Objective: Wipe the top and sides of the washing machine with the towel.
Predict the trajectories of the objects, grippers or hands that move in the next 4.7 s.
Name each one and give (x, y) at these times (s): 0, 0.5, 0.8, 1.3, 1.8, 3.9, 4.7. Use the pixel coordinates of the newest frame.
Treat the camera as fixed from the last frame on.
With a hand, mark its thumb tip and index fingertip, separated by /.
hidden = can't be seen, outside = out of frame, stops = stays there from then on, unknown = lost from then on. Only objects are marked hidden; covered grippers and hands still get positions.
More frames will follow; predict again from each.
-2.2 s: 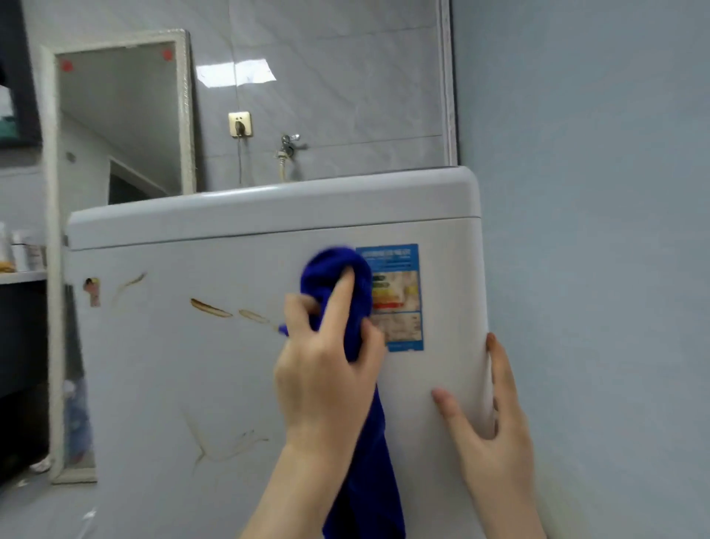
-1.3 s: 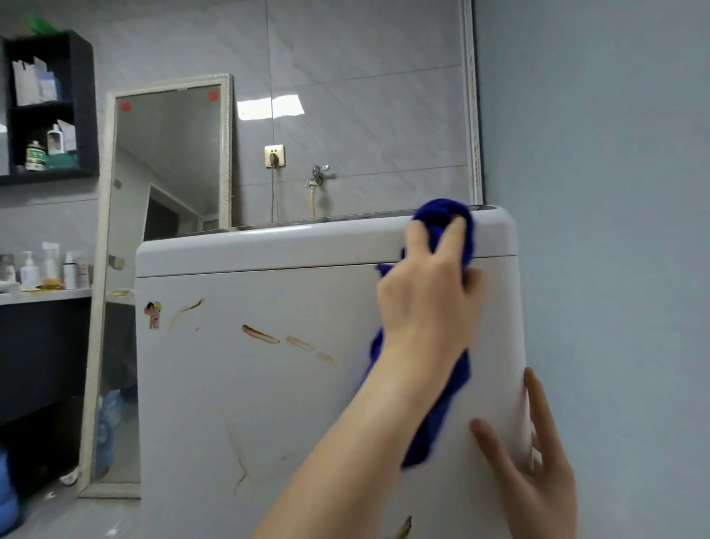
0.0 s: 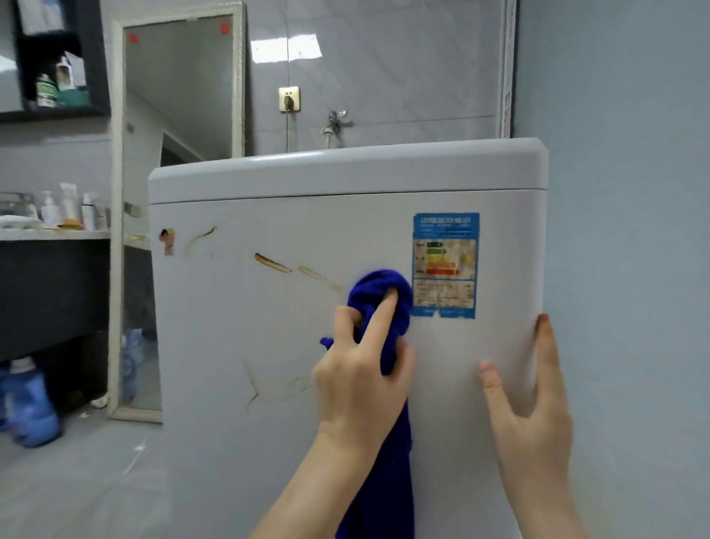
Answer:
blue towel: (394, 428) (366, 360) (340, 360) (281, 337) (293, 387) hidden (351, 506)
left hand: (396, 339)/(393, 294) (379, 350)/(373, 307) (358, 350)/(347, 306) (293, 322)/(276, 284) (280, 309)/(267, 268) unknown
right hand: (481, 357)/(542, 316) (428, 355)/(451, 306) (434, 355)/(452, 310) stops

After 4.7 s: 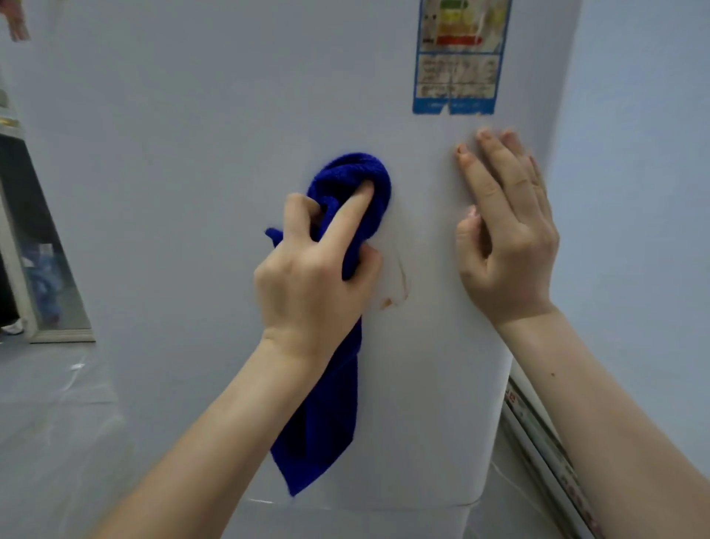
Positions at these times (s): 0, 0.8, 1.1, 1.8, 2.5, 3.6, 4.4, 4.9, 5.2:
blue towel: (342, 350) (400, 296) (355, 349) (359, 337) (391, 360) (262, 275) hidden hidden (177, 204)
left hand: (351, 243)/(363, 192) (413, 309)/(434, 273) (372, 240)/(386, 196) (369, 222)/(379, 172) (389, 254)/(397, 209) (202, 143)/(160, 90) unknown
right hand: (486, 203)/(474, 148) (503, 237)/(487, 190) (506, 237)/(491, 187) (473, 220)/(518, 155) (476, 227)/(526, 160) (429, 217)/(439, 156) unknown

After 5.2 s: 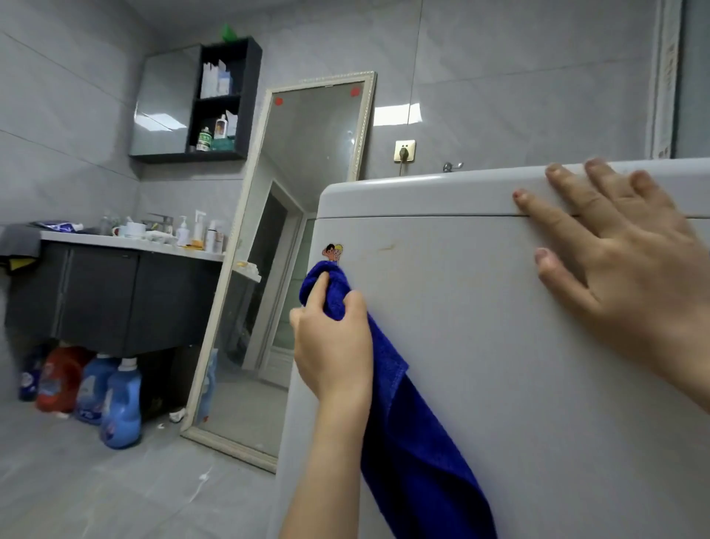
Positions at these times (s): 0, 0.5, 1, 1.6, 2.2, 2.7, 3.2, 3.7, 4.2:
blue towel: (399, 406) (421, 387) (429, 388) outside outside outside outside outside outside
left hand: (348, 294)/(322, 270) (390, 249)/(368, 219) (416, 282)/(393, 245) (326, 482)/(299, 441) outside/(287, 513) outside outside outside outside
right hand: (541, 244)/(529, 188) (575, 348)/(565, 281) (587, 439)/(579, 367) (621, 527)/(607, 453) outside/(511, 526) outside/(514, 526) outside/(505, 533) outside/(505, 533) outside/(507, 530)

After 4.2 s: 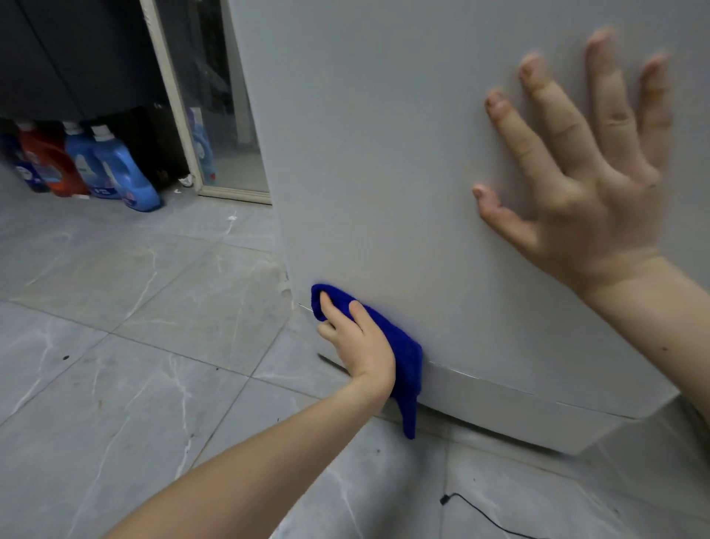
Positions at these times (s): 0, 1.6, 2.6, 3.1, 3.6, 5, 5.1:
blue towel: (396, 347) (509, 408) (471, 396) (491, 373) (503, 357) (495, 369) (505, 355)
left hand: (350, 302)/(322, 292) (466, 347)/(408, 323) (468, 363)/(431, 321) (481, 332)/(439, 293) (499, 317)/(456, 271) (500, 332)/(454, 288) (505, 317)/(459, 272)
right hand: (491, 167)/(513, 90) (503, 163)/(518, 91) (513, 158)/(519, 86) (513, 159)/(519, 87) (513, 159)/(517, 87) (518, 160)/(517, 89) (519, 157)/(518, 89)

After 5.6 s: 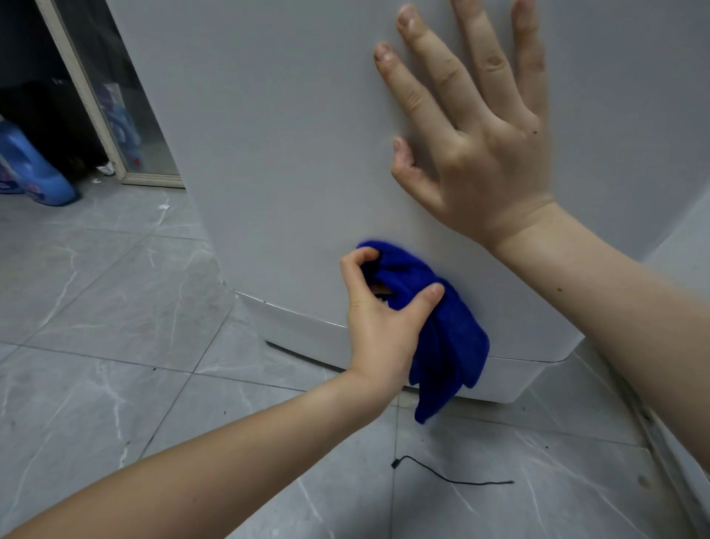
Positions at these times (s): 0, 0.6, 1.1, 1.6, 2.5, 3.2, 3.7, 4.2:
blue towel: (435, 326) (457, 328) (471, 330) (465, 298) (465, 350) (526, 359) (563, 364) (580, 375)
left hand: (441, 289)/(390, 255) (452, 302)/(402, 265) (464, 291)/(409, 263) (459, 260)/(406, 226) (465, 302)/(407, 280) (531, 313)/(465, 300) (573, 309)/(513, 315) (579, 329)/(515, 332)
right hand: (423, 110)/(409, 29) (421, 111)/(404, 35) (430, 112)/(405, 34) (435, 110)/(405, 32) (434, 113)/(407, 39) (584, 223)/(592, 160) (627, 246)/(668, 180) (630, 234)/(646, 180)

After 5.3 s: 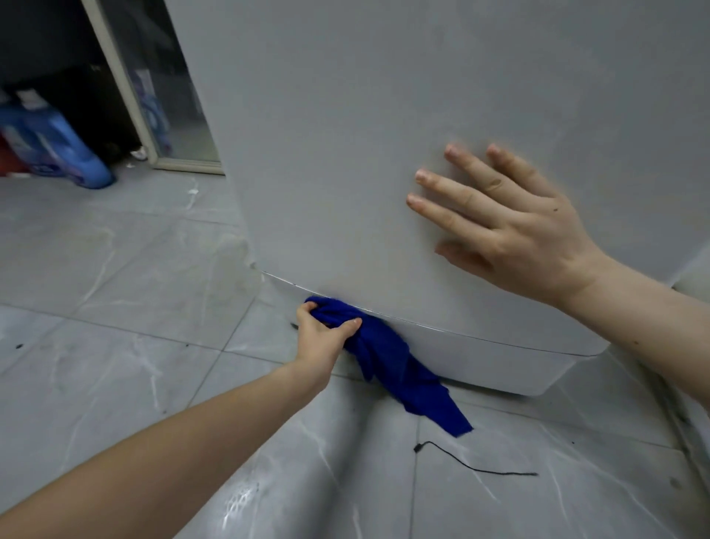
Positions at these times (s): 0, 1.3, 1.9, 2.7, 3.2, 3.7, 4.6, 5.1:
blue towel: (388, 361) (354, 357) (369, 365) (444, 367) (494, 389) (545, 406) (519, 407) (431, 315)
left hand: (358, 321)/(322, 305) (321, 316)/(283, 293) (350, 330)/(313, 318) (430, 343)/(382, 342) (492, 364)/(462, 370) (539, 383)/(510, 387) (511, 369)/(471, 379) (426, 261)/(382, 238)
right hand: (442, 223)/(428, 176) (438, 227)/(423, 175) (439, 229)/(424, 177) (440, 223)/(423, 176) (447, 217)/(428, 171) (453, 212)/(429, 171) (449, 217)/(427, 172) (464, 206)/(448, 175)

